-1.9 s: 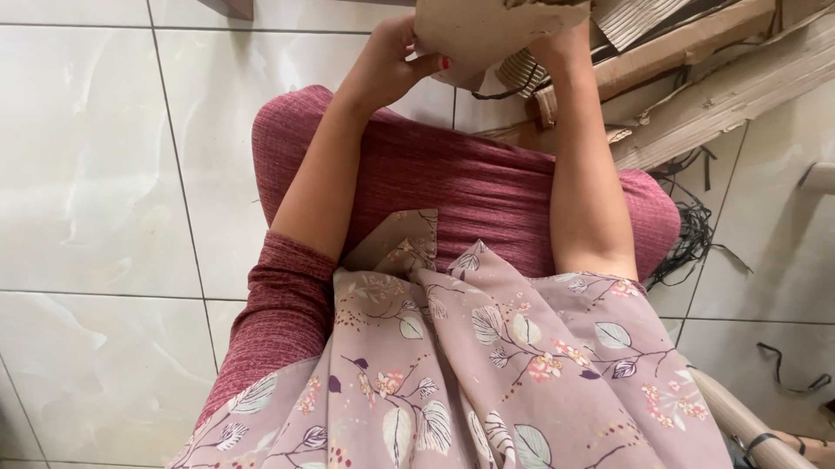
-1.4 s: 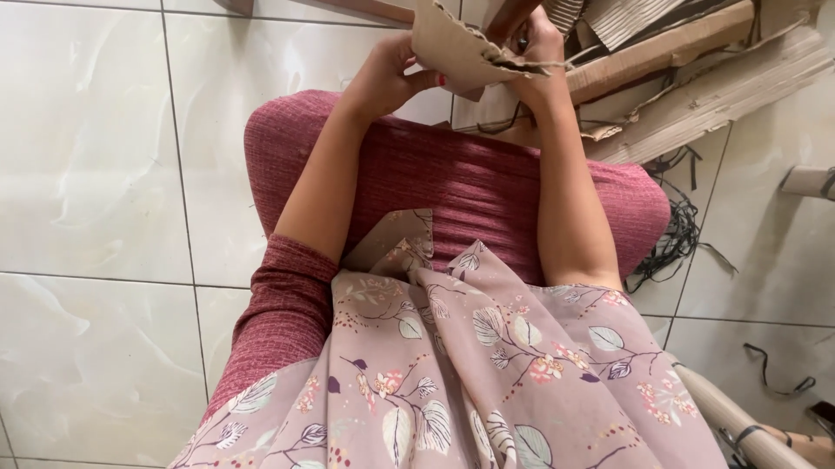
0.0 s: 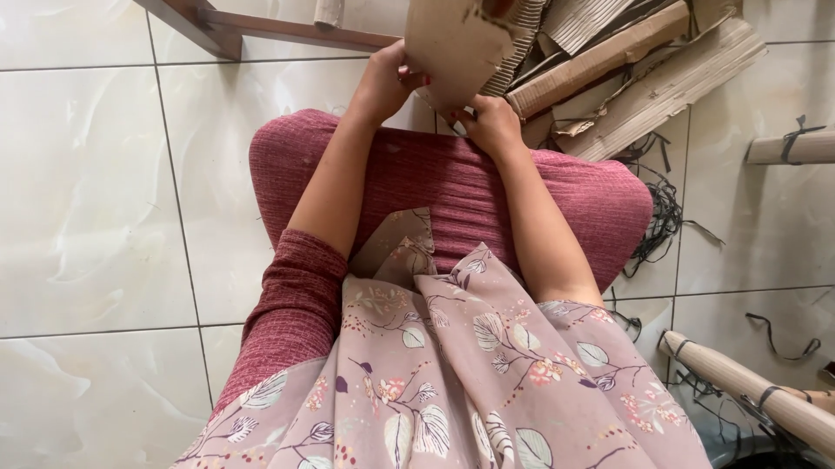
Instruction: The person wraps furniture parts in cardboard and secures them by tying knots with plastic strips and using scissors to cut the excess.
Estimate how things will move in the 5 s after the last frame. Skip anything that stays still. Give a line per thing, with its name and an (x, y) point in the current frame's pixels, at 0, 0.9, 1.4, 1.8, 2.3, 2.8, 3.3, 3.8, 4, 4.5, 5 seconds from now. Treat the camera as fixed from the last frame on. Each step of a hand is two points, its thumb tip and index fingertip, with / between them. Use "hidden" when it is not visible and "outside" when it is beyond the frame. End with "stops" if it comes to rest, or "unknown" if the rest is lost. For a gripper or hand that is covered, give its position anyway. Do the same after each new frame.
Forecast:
torn brown cardboard sheet: (454, 50) (478, 9) outside outside (456, 7) (444, 4) stops
black plastic strip: hidden (462, 131) (450, 113) (471, 118) (477, 122) (481, 114) (488, 96) (471, 112) (476, 112) (574, 53) outside
black plastic strip: hidden (449, 123) (430, 121) (442, 125) (446, 131) (478, 140) (483, 98) (473, 114) (469, 120) stops
left hand: (426, 77)/(428, 65) (440, 49)/(436, 38) (422, 40)/outside (440, 50)/outside (438, 41)/outside (442, 91)/(426, 82) (473, 110)/(473, 113) (475, 117)/(462, 120) (464, 99)/(457, 110) (397, 52)/(398, 54) (383, 26)/(383, 19)
right hand: (455, 115)/(457, 104) (480, 64)/(477, 59) (458, 43)/(451, 51) (468, 53)/(468, 55) (465, 55)/(480, 40) (548, 44)/(514, 81) (519, 67)/(507, 89) (472, 114)/(471, 104) (488, 116)/(487, 110) (607, 75)/(599, 74) outside

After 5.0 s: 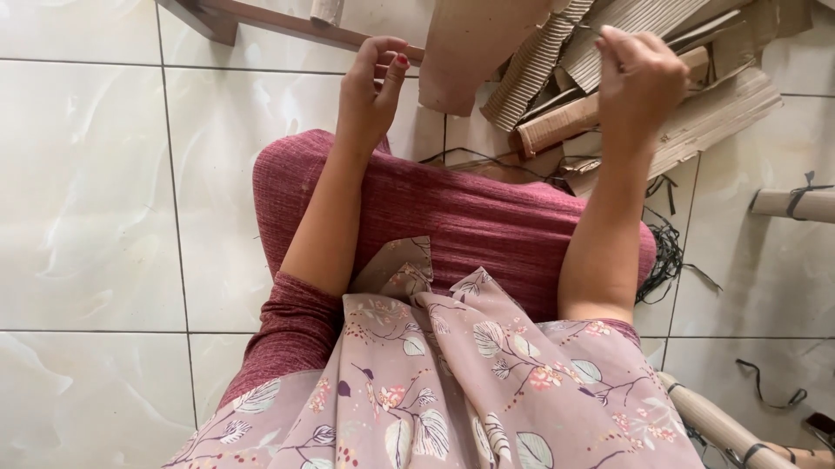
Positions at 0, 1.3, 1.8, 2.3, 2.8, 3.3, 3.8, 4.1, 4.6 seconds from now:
black plastic strip: (582, 25) (610, 5) (593, 3) (576, 0) outside outside (413, 50) (412, 42) (403, 72)
left hand: (403, 58)/(404, 50) (396, 47)/(387, 23) (389, 56)/(386, 33) (392, 64)/(396, 40) (388, 58)/(390, 34) (384, 56)/(384, 34) (381, 67)/(381, 41) (406, 69)/(389, 69) (388, 71)/(396, 81)
right hand: (603, 31)/(606, 28) (605, 17)/(612, 14) (497, 65)/(499, 62) (577, 27)/(579, 15) (592, 8)/(593, 3) outside (505, 69)/(509, 70) (504, 70)/(505, 73) (511, 58)/(520, 54)

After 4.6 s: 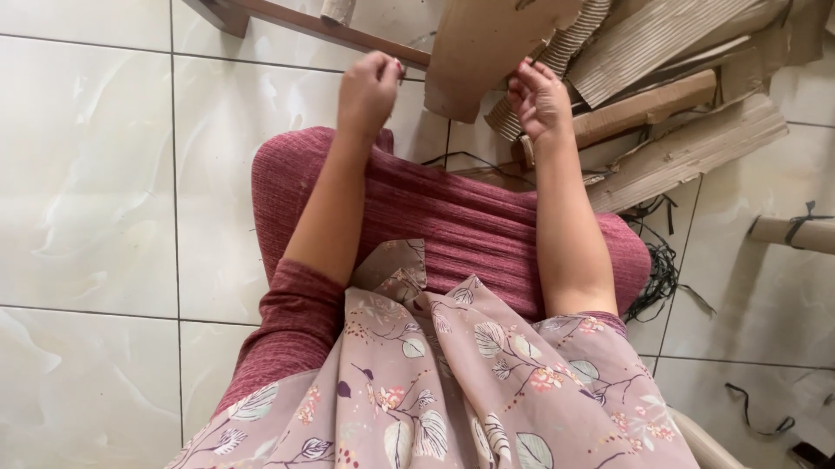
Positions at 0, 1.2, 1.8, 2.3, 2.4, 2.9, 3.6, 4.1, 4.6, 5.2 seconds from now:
torn brown cardboard sheet: (485, 47) (508, 45) (500, 36) (497, 34) (497, 31) (514, 29) (509, 32) (504, 31) stops
black plastic strip: (410, 70) (485, 154) (502, 127) (462, 66) (463, 58) (501, 53) (490, 57) (487, 57) (489, 54) (465, 61)
left hand: (395, 68)/(402, 79) (482, 124)/(487, 117) (447, 64)/(467, 54) (446, 38)/(449, 40) (451, 31)/(452, 31) (470, 44)/(483, 40) (451, 48)/(463, 47) (454, 47)/(467, 36) (456, 40)/(464, 32) (462, 48)/(461, 44)
right hand: (519, 64)/(528, 61) (482, 91)/(470, 91) (484, 81)/(465, 85) (484, 80)/(464, 90) (481, 81)/(464, 91) (481, 92)/(463, 99) (462, 98)/(443, 101) (461, 98)/(440, 100) (452, 94)/(432, 97) (486, 79)/(474, 71)

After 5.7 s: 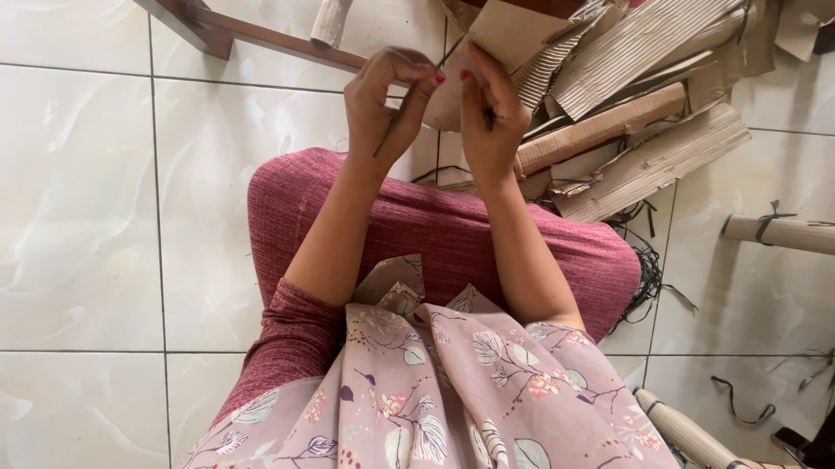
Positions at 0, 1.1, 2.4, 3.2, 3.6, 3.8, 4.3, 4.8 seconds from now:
torn brown cardboard sheet: (496, 50) (502, 42) (508, 38) (501, 37) (493, 37) (495, 38) (498, 42) (505, 41)
black plastic strip: (438, 68) (473, 135) (472, 123) (477, 129) (478, 123) (481, 126) (488, 101) (467, 141)
left hand: (434, 75)/(429, 81) (468, 69)/(485, 60) (493, 83)/(504, 85) (487, 98)/(497, 89) (482, 97)/(497, 103) (483, 98)/(488, 106) (470, 73)/(481, 52) (490, 102)/(506, 92)
right hand: (466, 78)/(472, 53) (461, 85)/(456, 88) (458, 134)/(465, 158) (491, 36)/(556, 24) (515, 86)/(519, 79) (505, 83)/(496, 73) (498, 93)/(488, 92) (482, 110)/(470, 110)

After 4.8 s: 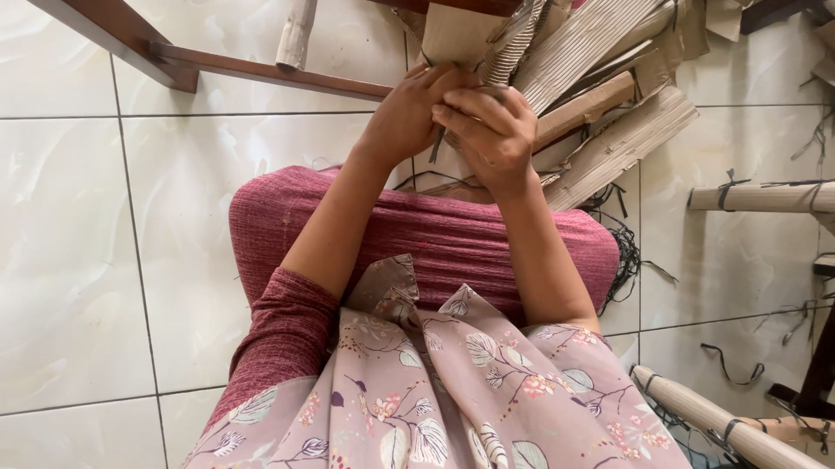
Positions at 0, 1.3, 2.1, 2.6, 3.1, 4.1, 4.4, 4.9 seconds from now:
black plastic strip: (437, 141) (421, 56) (415, 73) (405, 80) (414, 63) (442, 65) (447, 70) (468, 71)
left hand: (453, 102)/(467, 92) (423, 70)/(423, 45) (379, 58)/(392, 66) (395, 80)/(391, 94) (384, 35)/(391, 49) (419, 73)/(417, 56) (435, 81)/(446, 83) (457, 77)/(449, 66)
right hand: (447, 109)/(435, 110) (444, 96)/(438, 94) (425, 93)/(425, 99) (409, 87)/(413, 92) (435, 86)/(436, 96) (474, 65)/(475, 79) (473, 64)/(474, 80) (470, 99)/(473, 107)

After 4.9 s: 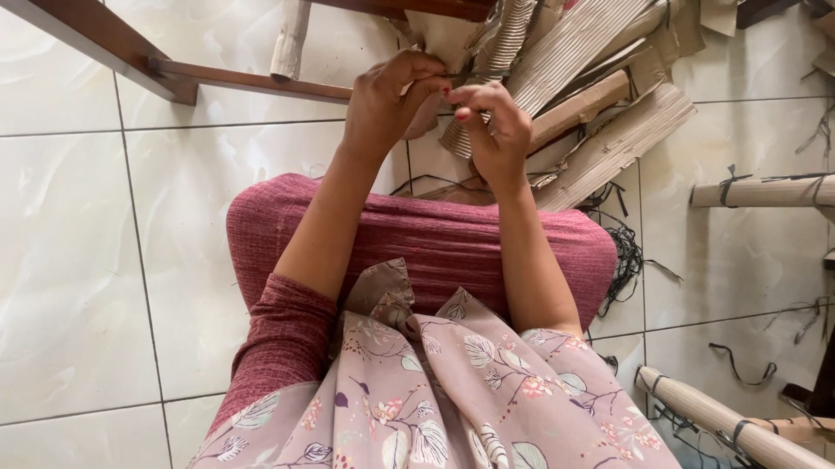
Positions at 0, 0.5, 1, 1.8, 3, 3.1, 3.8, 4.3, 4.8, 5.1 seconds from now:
black plastic strip: (462, 76) (444, 72) (452, 60) (435, 72) stops
black plastic strip: (438, 179) (438, 179) (438, 179) (438, 179) (438, 179) (438, 179) (438, 179) (422, 176) (435, 153) (454, 130)
left hand: (447, 81)/(438, 71) (437, 87)/(447, 85) (438, 77)/(439, 78) (431, 93)/(416, 41) (423, 85)/(396, 53) (414, 81)/(381, 51) (434, 248)/(447, 242) (439, 240)/(437, 232) (422, 134)/(436, 144) (406, 121)/(420, 132)
right hand: (460, 103)/(462, 111) (462, 78)/(458, 79) (463, 83)/(460, 86) (444, 81)/(445, 74) (447, 88)/(442, 87) (466, 84)/(460, 88) (468, 192)/(472, 174) (428, 177)/(433, 176) (452, 168)/(449, 163) (497, 129)/(495, 125)

